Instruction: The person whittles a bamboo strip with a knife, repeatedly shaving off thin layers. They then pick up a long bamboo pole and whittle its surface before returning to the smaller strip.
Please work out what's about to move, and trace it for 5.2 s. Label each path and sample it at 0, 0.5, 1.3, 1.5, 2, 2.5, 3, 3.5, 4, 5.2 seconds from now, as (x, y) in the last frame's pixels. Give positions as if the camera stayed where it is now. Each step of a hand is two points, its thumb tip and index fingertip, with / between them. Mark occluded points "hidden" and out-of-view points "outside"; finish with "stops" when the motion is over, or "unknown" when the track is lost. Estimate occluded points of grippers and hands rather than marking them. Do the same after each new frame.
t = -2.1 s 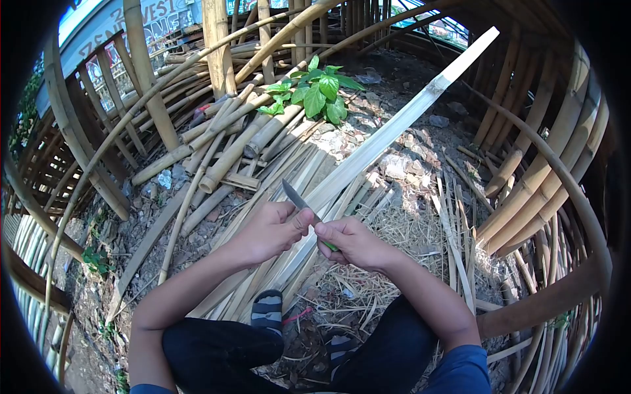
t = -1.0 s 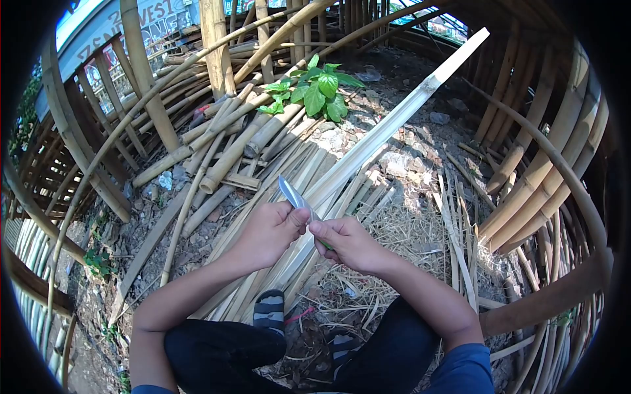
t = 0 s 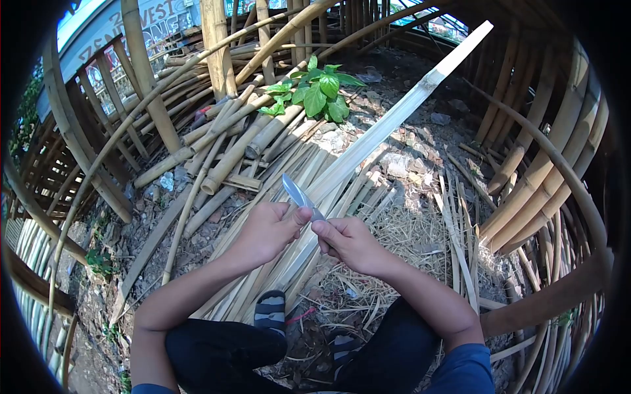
knife with green handle: (311, 208) (314, 207) (313, 220) (313, 222) (316, 221) (332, 219) (395, 194) (373, 197) (395, 204) (344, 201)
long pale bamboo strip: (359, 153) (359, 151) (362, 166) (359, 170) (358, 171) (362, 173) (362, 182) (368, 196) (366, 207) (376, 159)
left hand: (312, 208)/(294, 234) (311, 205)/(292, 235) (306, 224)/(310, 237) (302, 228)/(309, 235) (305, 230)/(310, 236) (314, 218)/(314, 236) (298, 229)/(297, 250) (301, 247)/(299, 263) (290, 255)/(286, 272) (323, 217)/(312, 230)
right hand: (312, 222)/(324, 251) (312, 223)/(325, 247) (307, 235)/(331, 228) (307, 238)/(334, 227) (313, 236)/(343, 225) (328, 230)/(360, 223) (390, 201)/(412, 203) (369, 209)/(392, 212) (393, 213)/(415, 211) (342, 214)/(362, 216)

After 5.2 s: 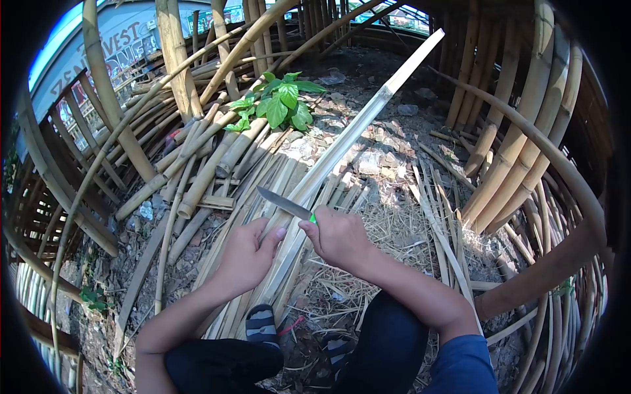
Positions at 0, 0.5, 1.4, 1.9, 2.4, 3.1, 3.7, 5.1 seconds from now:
knife with green handle: (301, 212) (346, 183) (366, 181) (386, 181) (334, 214) (391, 174) (314, 247) (289, 261)
long pale bamboo strip: (326, 164) (321, 178) (334, 188) (333, 200) (328, 195) (310, 205) (281, 259) (243, 204)
left hand: (281, 231)/(272, 244) (277, 239)/(259, 253) (284, 251)/(269, 263) (277, 262)/(267, 272) (273, 258)/(268, 267) (271, 233)/(274, 258) (246, 210)/(272, 251) (244, 200)/(260, 206)
right hand: (300, 225)/(322, 223) (345, 193)/(355, 204) (365, 188)/(378, 197) (387, 186)/(401, 195) (346, 214)/(362, 215) (376, 178)/(390, 195) (321, 266)/(338, 247) (291, 244)/(302, 244)

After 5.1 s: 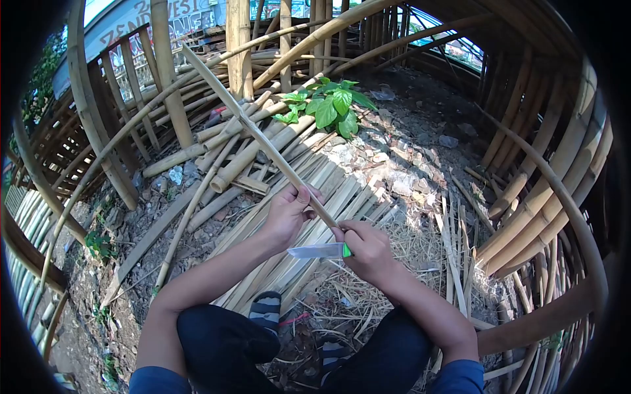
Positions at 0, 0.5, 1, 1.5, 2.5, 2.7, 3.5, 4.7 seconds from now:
knife with green handle: (330, 250) (378, 200) (417, 171) (381, 201) (419, 183) (414, 193) (422, 191) (416, 191)
long pale bamboo strip: (301, 187) (366, 160) (384, 156) (417, 169) (388, 176) (385, 187) (375, 197) (360, 193)
left hand: (302, 184)/(314, 194) (356, 217)/(366, 210) (366, 169)/(374, 198) (387, 187)/(378, 204) (341, 207)/(335, 227) (339, 214)/(331, 235) (314, 232)/(305, 253) (301, 228)/(297, 249)
right hand: (336, 234)/(346, 237) (371, 181)/(378, 193) (405, 175)/(412, 199) (373, 206)/(399, 208) (412, 187)/(430, 198) (408, 196)/(425, 204) (419, 196)/(425, 207) (411, 194)/(416, 203)

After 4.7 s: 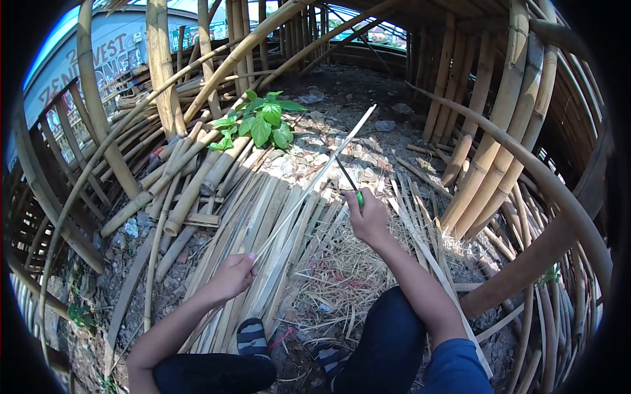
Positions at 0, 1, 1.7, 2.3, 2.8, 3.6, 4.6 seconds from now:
knife with green handle: (354, 187) (356, 189) (316, 204) (282, 253) (323, 206) (329, 204) (305, 234)
long pale bamboo strip: (298, 205) (305, 216) (298, 192) (310, 197) (302, 195) (300, 195) (322, 200)
left hand: (251, 254)/(255, 274) (276, 258)/(276, 263) (258, 250)/(263, 265) (269, 261)/(272, 263) (261, 257)/(265, 273) (255, 251)/(260, 270) (269, 262)/(264, 279)
right hand: (349, 192)/(357, 198) (364, 188)/(344, 209) (312, 212)/(327, 216) (280, 262)/(310, 250) (321, 220)/(338, 223) (326, 216)/(340, 221) (304, 240)/(326, 236)

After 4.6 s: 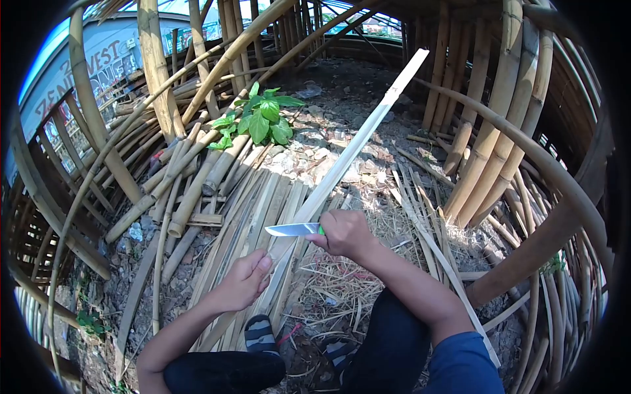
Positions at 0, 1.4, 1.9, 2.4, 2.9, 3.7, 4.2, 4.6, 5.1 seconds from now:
knife with green handle: (306, 229) (359, 200) (439, 191) (375, 182) (288, 242) (368, 172) (296, 248) (343, 187) (301, 245)
long pale bamboo strip: (320, 193) (328, 224) (321, 205) (306, 187) (321, 194) (312, 187) (325, 195) (322, 198) (328, 203)
left hand: (271, 257)/(267, 274) (264, 286)/(256, 301) (227, 283)/(223, 298) (255, 264)/(252, 268) (280, 258)/(277, 262) (265, 259)/(272, 266) (274, 252)/(283, 268) (269, 256)/(278, 273) (279, 257)/(283, 270)
right hand: (304, 234)/(327, 230) (360, 207)/(375, 210) (440, 194)/(440, 210) (367, 193)/(376, 205) (286, 251)/(310, 243) (365, 178)/(375, 189) (295, 255)/(321, 244) (342, 198)/(353, 205) (299, 252)/(326, 245)

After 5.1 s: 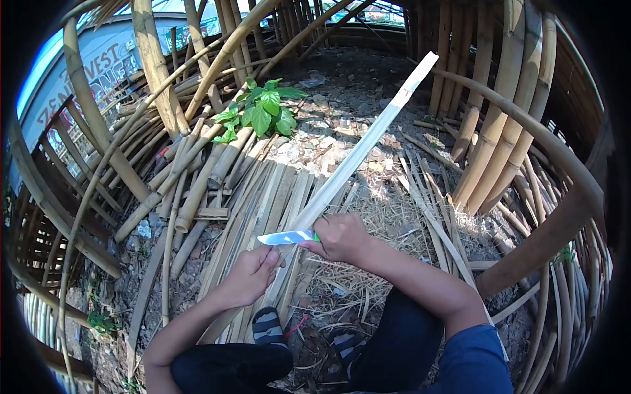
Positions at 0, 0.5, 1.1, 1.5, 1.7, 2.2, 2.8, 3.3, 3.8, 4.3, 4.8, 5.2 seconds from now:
knife with green handle: (301, 236) (308, 229) (350, 183) (361, 182) (398, 163) (330, 225) (374, 178) (365, 185) (391, 173) (385, 186) (366, 194) (348, 201)
long pale bamboo strip: (327, 192) (325, 190) (315, 187) (331, 201) (330, 208) (333, 208) (322, 195) (327, 204) (327, 212) (331, 227) (318, 207) (321, 209)
left hand: (278, 250)/(283, 263) (277, 248)/(281, 265) (263, 250)/(270, 271) (267, 266)/(265, 287) (261, 274)/(259, 296) (270, 278)/(260, 290) (253, 280)/(241, 290) (259, 286)/(252, 293) (252, 295)/(243, 304) (255, 305)/(242, 311) (248, 297)/(239, 305) (261, 303)/(252, 306)
right hand: (299, 244)/(327, 236) (305, 237)/(337, 224) (347, 193)/(361, 201) (360, 189)/(380, 196) (397, 169)/(405, 185) (329, 230)/(352, 227) (370, 183)/(389, 188) (362, 190)/(381, 193) (387, 184)/(401, 193) (384, 192)/(401, 192) (454, 169)/(447, 183) (352, 210)/(368, 208)

